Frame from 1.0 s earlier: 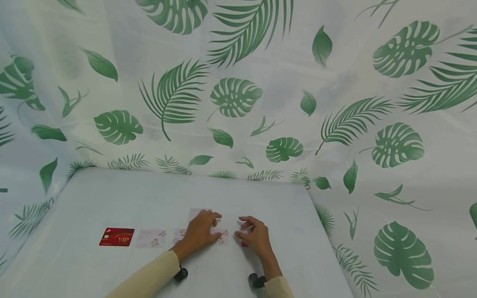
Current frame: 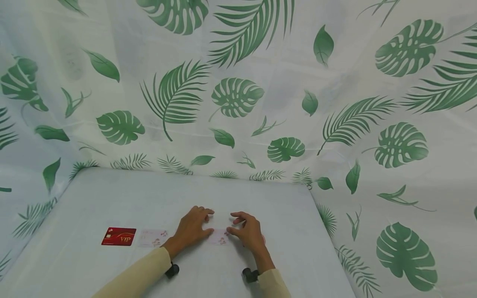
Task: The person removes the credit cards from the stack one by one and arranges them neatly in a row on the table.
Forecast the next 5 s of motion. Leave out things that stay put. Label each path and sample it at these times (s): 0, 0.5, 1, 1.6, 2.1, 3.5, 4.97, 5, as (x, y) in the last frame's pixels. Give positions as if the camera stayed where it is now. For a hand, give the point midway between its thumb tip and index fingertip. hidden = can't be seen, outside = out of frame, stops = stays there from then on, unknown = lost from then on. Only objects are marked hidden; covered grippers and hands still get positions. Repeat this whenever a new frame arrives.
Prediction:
left hand: (222, 221) (218, 219) (213, 217) (207, 215) stops
right hand: (237, 220) (233, 219) (228, 217) (223, 216) stops

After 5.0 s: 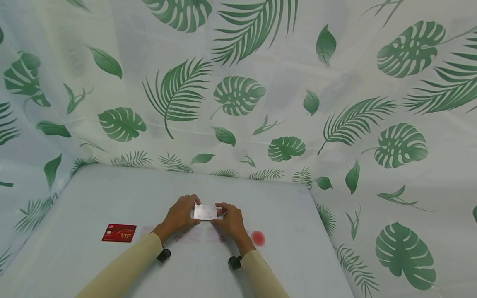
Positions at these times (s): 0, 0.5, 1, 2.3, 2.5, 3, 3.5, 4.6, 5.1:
pale pink floral card: (206, 213) (210, 212) (211, 213) (216, 214) (217, 214) (221, 215) (224, 216) (230, 217) (233, 220)
left hand: (209, 212) (212, 212) (214, 212) (216, 212) (217, 213) (219, 213) (222, 215) (228, 216) (231, 218)
right hand: (223, 212) (225, 212) (227, 213) (232, 214) (233, 214) (236, 215) (239, 217) (248, 218) (252, 221)

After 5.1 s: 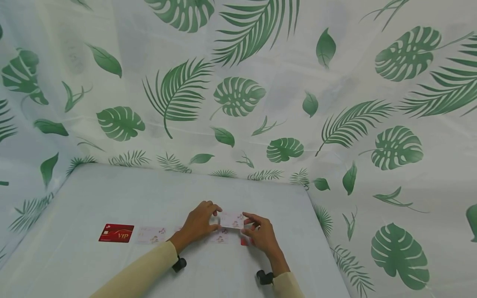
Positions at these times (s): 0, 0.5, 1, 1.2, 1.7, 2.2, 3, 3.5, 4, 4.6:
pale pink floral card: (232, 220) (235, 222) (239, 224) (240, 225) (245, 227) (249, 229) (256, 232) (259, 233) (263, 235) (267, 236)
left hand: (230, 219) (233, 220) (237, 222) (238, 223) (242, 225) (246, 226) (253, 229) (256, 230) (260, 231) (264, 232)
right hand: (251, 221) (254, 223) (258, 226) (260, 226) (264, 229) (268, 230) (274, 233) (277, 234) (280, 236) (285, 237)

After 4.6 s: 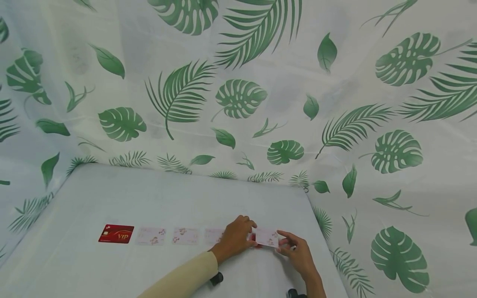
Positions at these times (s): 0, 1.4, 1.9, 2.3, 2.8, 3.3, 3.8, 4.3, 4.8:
pale pink floral card: (267, 238) (277, 240) stops
left hand: (264, 234) (273, 236) (275, 237) (276, 238) (276, 238) (276, 238) (276, 237) (277, 229) (273, 226)
right hand: (285, 239) (295, 242) (297, 242) (298, 242) (298, 243) (298, 244) (297, 242) (294, 234) (285, 226)

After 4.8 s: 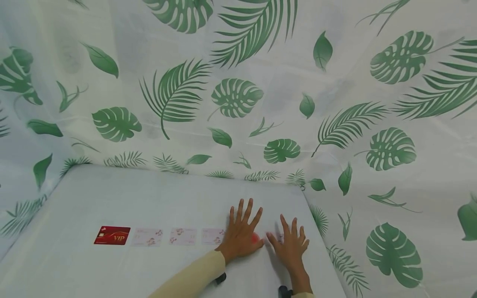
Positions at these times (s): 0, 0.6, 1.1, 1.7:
left hand: (270, 224) (265, 223) (253, 219) (235, 212)
right hand: (282, 224) (271, 220) unknown

